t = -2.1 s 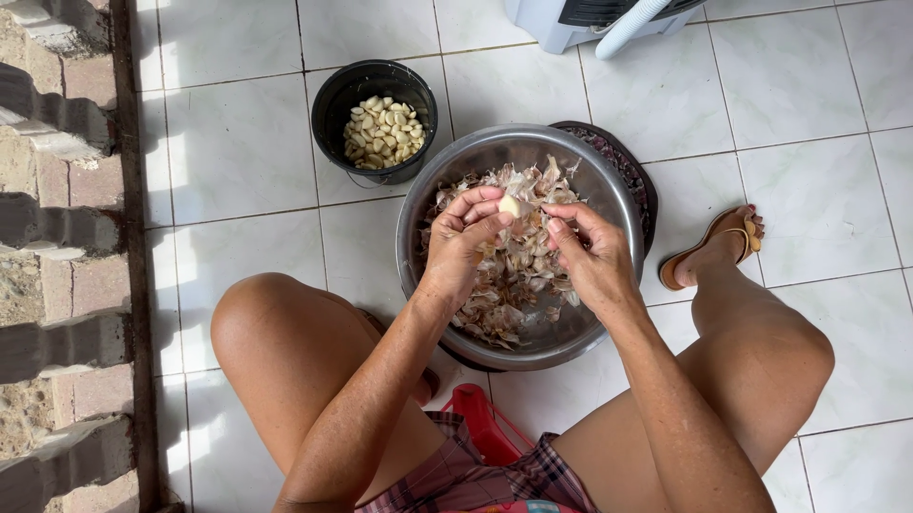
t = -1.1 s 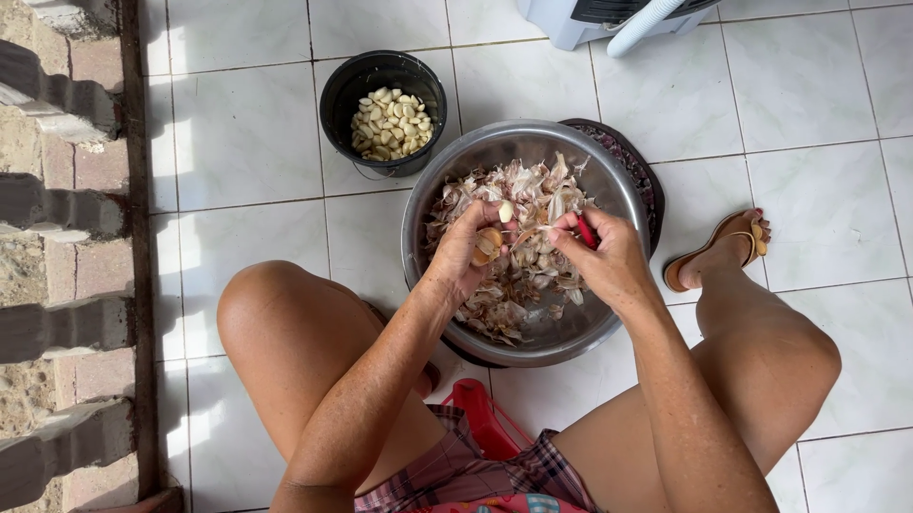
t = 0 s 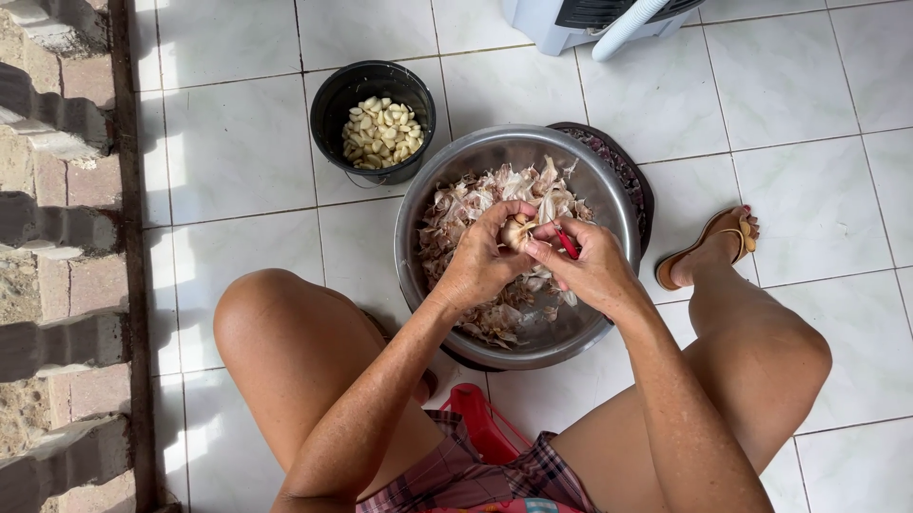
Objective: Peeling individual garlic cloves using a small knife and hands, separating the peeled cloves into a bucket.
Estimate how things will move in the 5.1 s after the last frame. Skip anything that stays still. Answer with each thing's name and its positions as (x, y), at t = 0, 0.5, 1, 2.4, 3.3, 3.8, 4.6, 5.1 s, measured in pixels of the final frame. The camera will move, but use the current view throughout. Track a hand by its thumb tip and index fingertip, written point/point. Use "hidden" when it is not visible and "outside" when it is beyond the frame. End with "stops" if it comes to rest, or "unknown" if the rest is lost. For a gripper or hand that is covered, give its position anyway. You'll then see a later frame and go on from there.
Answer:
small red-handled knife: (569, 247) (586, 260) (590, 259) (541, 242) (567, 279) (568, 273) (578, 271) (573, 266)
cluster of unpeeled garlic cloves: (518, 232) (523, 245) (478, 217) (487, 234) (476, 228) (480, 225) (490, 233) (497, 236)
plump garlic clove: hidden hidden (562, 203) (510, 219) (520, 219) (507, 222) (517, 227) (524, 232)
left hand: (541, 259)/(535, 212) (536, 266)/(536, 230) (482, 204)/(486, 197) (518, 235)/(512, 221) (509, 236)/(512, 217) (521, 234)/(510, 221) (528, 244)/(517, 225) (533, 247)/(525, 226)
right hand: (534, 248)/(536, 244) (539, 253)/(548, 236) (574, 215)/(565, 189) (526, 235)/(516, 208) (544, 226)/(526, 211) (543, 225)/(528, 211) (532, 220)/(535, 224) (528, 227)/(534, 225)

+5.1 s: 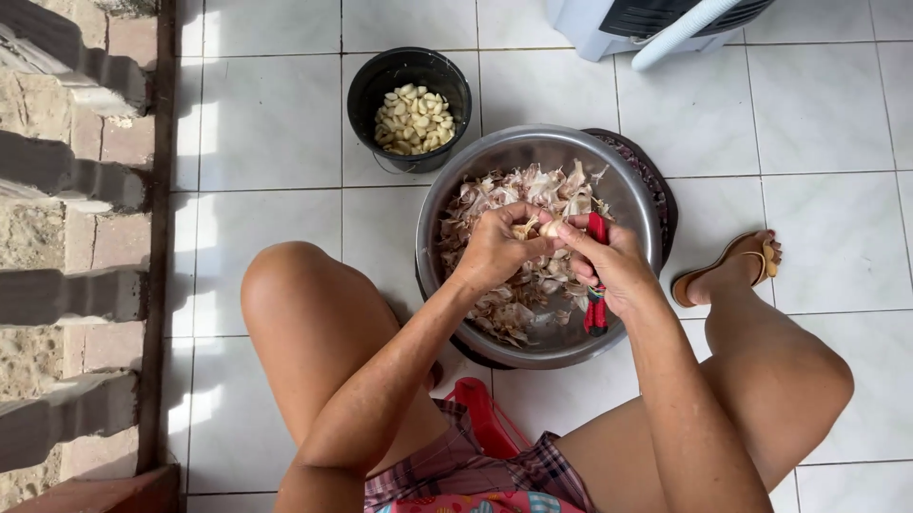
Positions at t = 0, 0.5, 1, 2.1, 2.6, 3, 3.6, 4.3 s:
small red-handled knife: (596, 266) (596, 265) (598, 262) (600, 255) (587, 243) (600, 245) (604, 231) (595, 264)
cluster of unpeeled garlic cloves: (524, 229) (515, 223) (525, 229) (532, 247) (535, 255) (533, 252) (531, 245) (523, 238)
right hand: (555, 223)/(560, 223) (567, 229)/(570, 222) (570, 238)/(569, 232) (560, 231)/(567, 228) (560, 242)/(563, 241) (564, 241)/(564, 231) (573, 236)/(576, 235) (568, 236)/(568, 231)

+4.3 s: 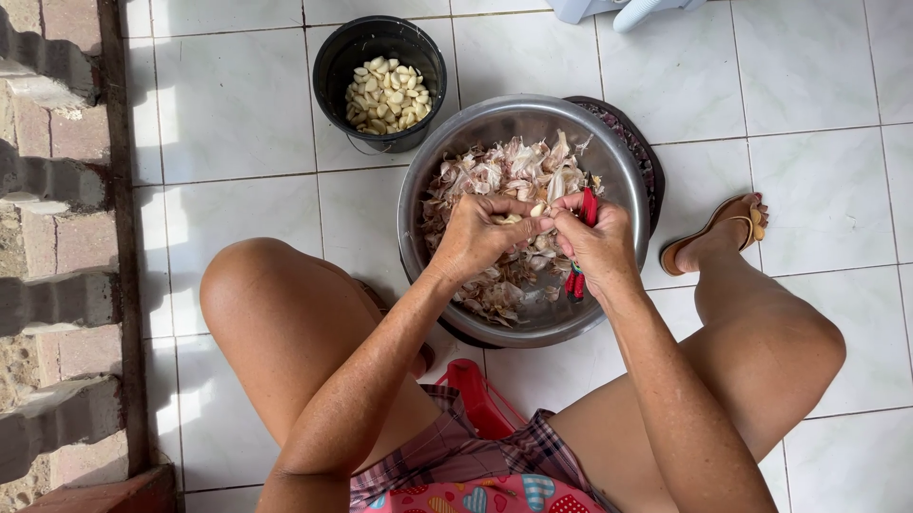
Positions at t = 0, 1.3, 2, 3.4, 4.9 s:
small red-handled knife: (582, 242) (612, 211) (619, 209) (594, 213) (588, 257)
left hand: (544, 223)/(537, 212) (592, 462)/(600, 436) (504, 191)/(504, 195) (556, 209)/(548, 192) (561, 205)/(553, 185)
right hand: (553, 214)/(553, 209) (586, 223)/(580, 217) (599, 207)/(604, 216) (560, 220)/(564, 213) (580, 197)/(565, 189)

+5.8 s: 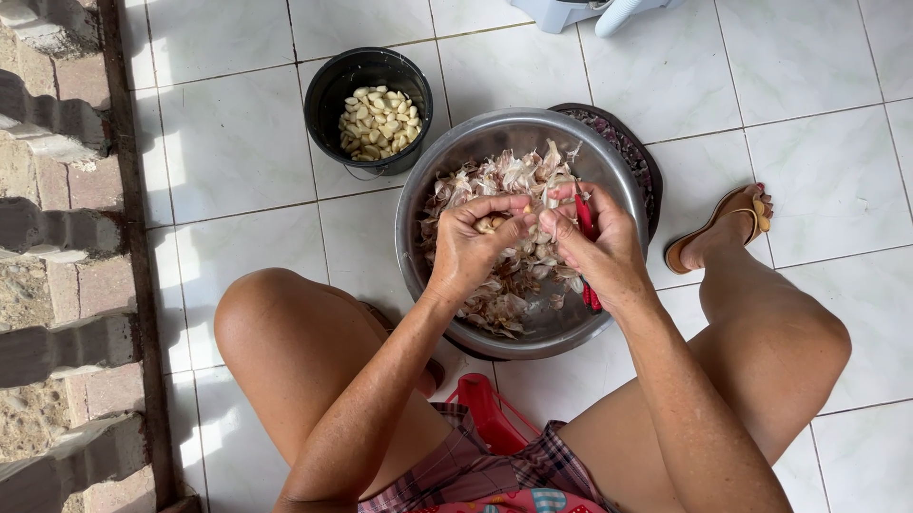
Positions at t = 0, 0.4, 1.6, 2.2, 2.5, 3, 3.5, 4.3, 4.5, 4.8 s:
small red-handled knife: (588, 245) (586, 237) (577, 251) (542, 230) (545, 230) (549, 234) (574, 258) (586, 247) (576, 234) (584, 237)
cluster of unpeeled garlic cloves: (489, 224) (507, 242) (490, 231) (488, 235) (494, 239) (493, 249) (425, 178) (528, 228) stops
left hand: (543, 219)/(531, 196) (538, 231)/(538, 209) (528, 219)/(529, 213) (504, 206)/(511, 199) (509, 208)/(515, 200) (517, 213)/(522, 204) (415, 144)/(428, 145) (539, 245)/(537, 209) (546, 242)/(538, 209) (550, 241)/(535, 211)
right hand: (547, 214)/(554, 195) (546, 221)/(548, 217) (542, 233)/(536, 228) (538, 230)/(527, 198) (529, 226)/(524, 197) (540, 217)/(533, 205) (559, 201)/(545, 189) (539, 242)/(546, 228) (539, 239)/(541, 227) (556, 218)/(545, 212)

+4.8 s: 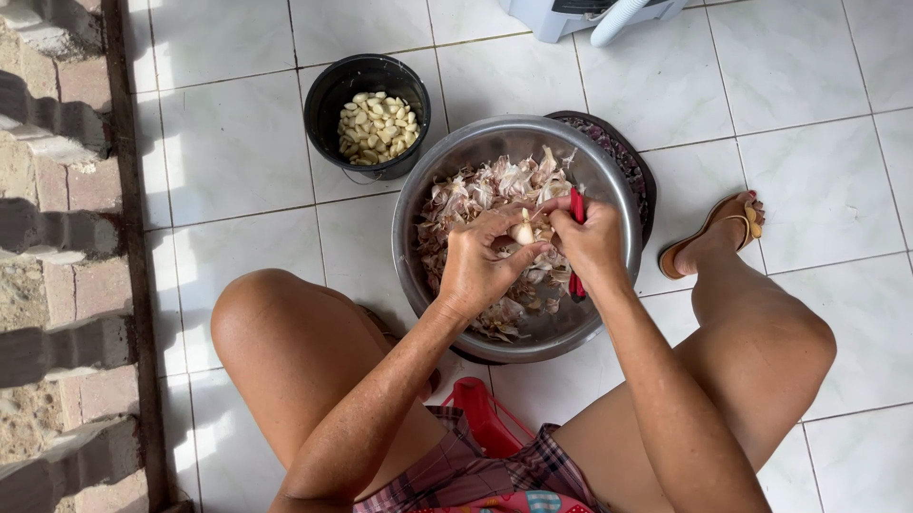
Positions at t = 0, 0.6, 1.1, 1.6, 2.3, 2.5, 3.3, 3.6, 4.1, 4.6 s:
small red-handled knife: (576, 239) (583, 240) (564, 251) (593, 246) (567, 252) (563, 248) (562, 262) (538, 232) (538, 226) (548, 277)
cluster of unpeeled garlic cloves: (524, 231) (463, 213) (486, 229) (486, 242) (480, 227) (475, 228) (468, 221) (468, 220) (474, 224) (471, 227)
plump garlic clove: hidden (552, 201) (525, 214) (560, 202) (521, 214) (520, 218) (515, 203) (514, 209) (517, 215) (505, 224)
left hand: (543, 243)/(528, 213) (500, 211)/(494, 197) (522, 216)/(523, 225) (499, 243)/(495, 220) (524, 222)/(517, 210) (516, 221)/(516, 217) (508, 207)/(507, 206) (507, 206)/(507, 201) (514, 212)/(513, 208) (511, 213)/(513, 210)
right hand: (549, 221)/(538, 215) (542, 217)/(553, 181) (523, 224)/(524, 208) (566, 198)/(564, 187) (529, 219)/(530, 214) (524, 226)/(529, 221) (542, 214)/(531, 196) (529, 231)/(520, 197) (527, 231)/(524, 206) (533, 228)/(516, 218)

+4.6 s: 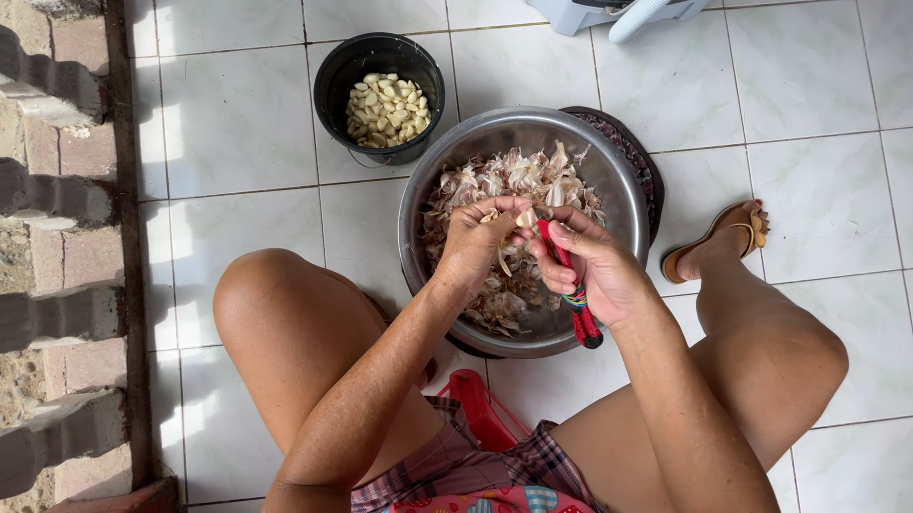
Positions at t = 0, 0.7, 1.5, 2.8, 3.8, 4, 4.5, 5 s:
small red-handled knife: (566, 275) (613, 252) (580, 269) (573, 235) (599, 230) (594, 235) (589, 256) (568, 236)
slim garlic clove: hidden hidden hidden hidden (504, 191) (539, 216) (537, 209) (538, 208)
left hand: (534, 207)/(535, 204) (523, 206)/(522, 197) (529, 208)/(533, 193) (550, 228)/(548, 209) (506, 201)/(512, 172) (543, 224)/(542, 197) (538, 205)/(540, 198) (534, 202)/(536, 203)
right hand: (556, 224)/(538, 213) (604, 194)/(600, 172) (569, 217)/(548, 202) (557, 219)/(558, 223) (580, 230)/(566, 223) (564, 229)/(562, 209) (564, 215)/(552, 213) (556, 229)/(546, 203)

